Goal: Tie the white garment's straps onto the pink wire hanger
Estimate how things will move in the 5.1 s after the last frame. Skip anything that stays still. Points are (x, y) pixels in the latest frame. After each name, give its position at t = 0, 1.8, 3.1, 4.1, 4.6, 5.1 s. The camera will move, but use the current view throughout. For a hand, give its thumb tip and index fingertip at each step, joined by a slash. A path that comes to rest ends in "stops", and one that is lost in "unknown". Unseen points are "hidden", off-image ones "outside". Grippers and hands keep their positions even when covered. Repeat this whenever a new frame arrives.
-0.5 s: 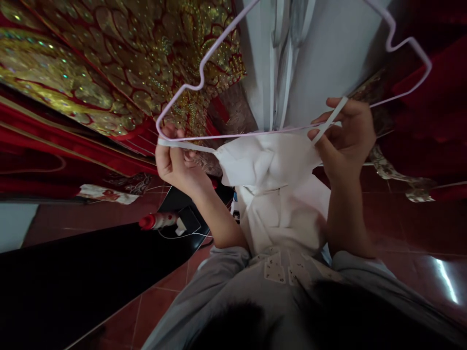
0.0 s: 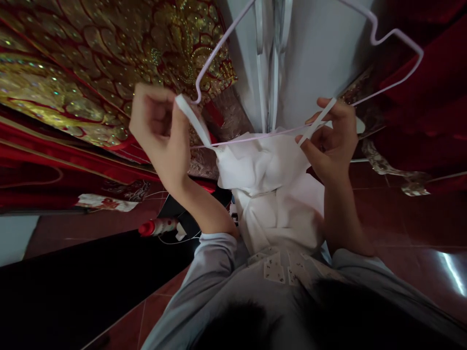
pink wire hanger: (293, 76) (285, 72) (284, 79) (262, 74) (267, 74) (274, 71)
left hand: (185, 93)/(182, 103) (201, 128)/(209, 135) (212, 136)/(217, 128) (197, 128)/(211, 142) (197, 130)/(209, 143) (201, 132)/(214, 143)
right hand: (294, 140)/(316, 105) (319, 120)/(322, 103) (282, 151)/(282, 129) (345, 117)/(350, 107) (355, 80)/(355, 62) (394, 105)/(376, 101)

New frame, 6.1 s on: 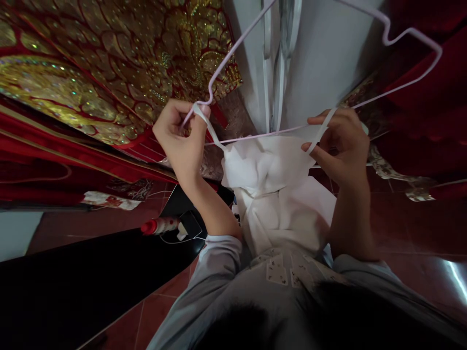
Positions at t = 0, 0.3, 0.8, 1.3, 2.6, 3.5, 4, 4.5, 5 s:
pink wire hanger: (301, 76) (303, 73) (292, 74) (293, 74) (295, 75) (281, 77) (282, 78) (298, 77) (296, 75)
left hand: (200, 109)/(191, 115) (204, 114)/(199, 93) (204, 121)/(210, 130) (205, 119)/(207, 128) (152, 138)/(161, 117) (201, 128)/(217, 147) (201, 126)/(216, 147) (200, 126)/(214, 147) (205, 129)/(217, 147)
right hand: (296, 147)/(306, 125) (296, 147)/(307, 125) (343, 122)/(360, 103) (341, 91)/(363, 63) (281, 156)/(276, 131) (337, 117)/(346, 93) unknown

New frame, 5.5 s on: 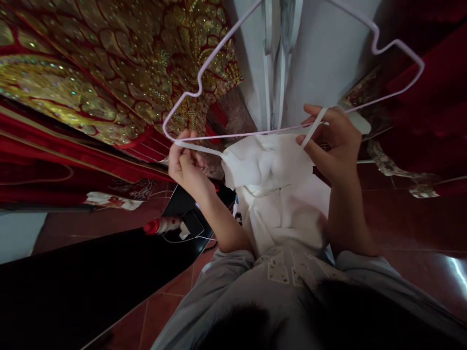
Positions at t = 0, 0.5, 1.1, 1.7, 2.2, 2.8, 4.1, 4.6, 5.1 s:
left hand: (188, 146)/(187, 133) (192, 117)/(182, 114) (206, 125)/(211, 129) (209, 128)/(212, 138) (205, 123)/(212, 137) (217, 131)/(219, 138) (202, 140)/(211, 130) (190, 135)/(198, 126) (209, 125)/(221, 139)
right hand: (295, 141)/(303, 111) (296, 138)/(310, 105) (290, 145)/(300, 115) (392, 78)/(415, 52) unknown

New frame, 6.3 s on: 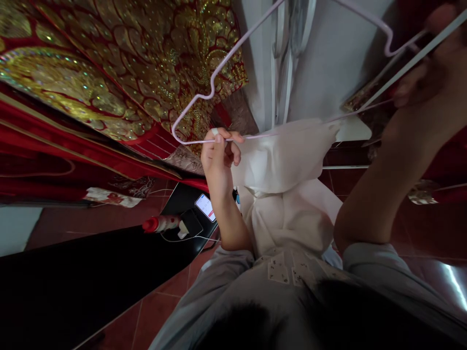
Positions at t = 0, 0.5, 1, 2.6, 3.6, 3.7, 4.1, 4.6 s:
left hand: (219, 125)/(227, 141) (215, 124)/(224, 139) (219, 125)/(228, 140) (196, 120)/(193, 117) (213, 126)/(204, 130) (218, 127)/(209, 131) (224, 128)/(214, 133) (239, 147)/(247, 157)
right hand: (437, 50)/(446, 10) outside unknown

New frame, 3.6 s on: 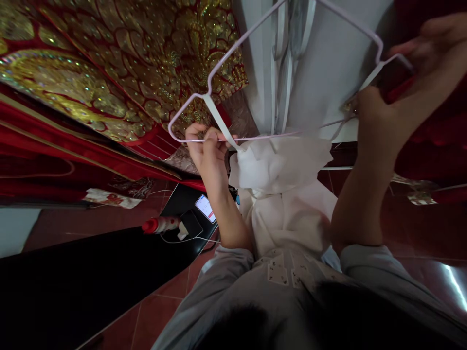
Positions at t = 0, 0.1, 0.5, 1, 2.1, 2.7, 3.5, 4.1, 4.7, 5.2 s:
pink wire hanger: (293, 77) (298, 76) (299, 78) (298, 80) (299, 78) (296, 78) (298, 77) (301, 77) (304, 80) (305, 81)
left hand: (213, 127)/(204, 131) (218, 128)/(209, 131) (224, 129)/(215, 133) (239, 148)/(247, 158) (228, 130)/(240, 134) (223, 125)/(231, 136) (217, 125)/(229, 136) (224, 129)/(230, 136) (166, 139)/(170, 133) (201, 105)/(203, 94)

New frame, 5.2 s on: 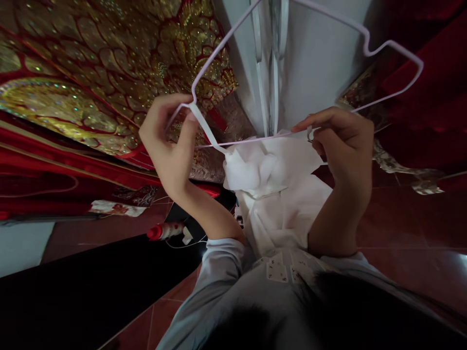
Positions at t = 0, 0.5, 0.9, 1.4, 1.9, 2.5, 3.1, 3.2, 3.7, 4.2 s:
pink wire hanger: (289, 80) (290, 75) (286, 77) (280, 84) (279, 83) (286, 75) (284, 76) (282, 77) (270, 79) (270, 78)
left hand: (189, 114)/(189, 103) (197, 131)/(204, 136) (198, 137)/(199, 140) (197, 139)/(194, 142) (198, 139)/(195, 142) (216, 140)/(218, 139) (139, 160)/(140, 138) (170, 149)/(175, 136) (199, 135)/(211, 151) (201, 133)/(211, 151)
right hand: (316, 137)/(298, 132) (364, 115)/(371, 92) (415, 101)/outside (342, 108)/(352, 69) (334, 91)/(352, 42) (275, 150)/(268, 131) (280, 144)/(273, 130) (280, 144)/(272, 131) (335, 120)/(332, 104) (394, 68)/(435, 7)

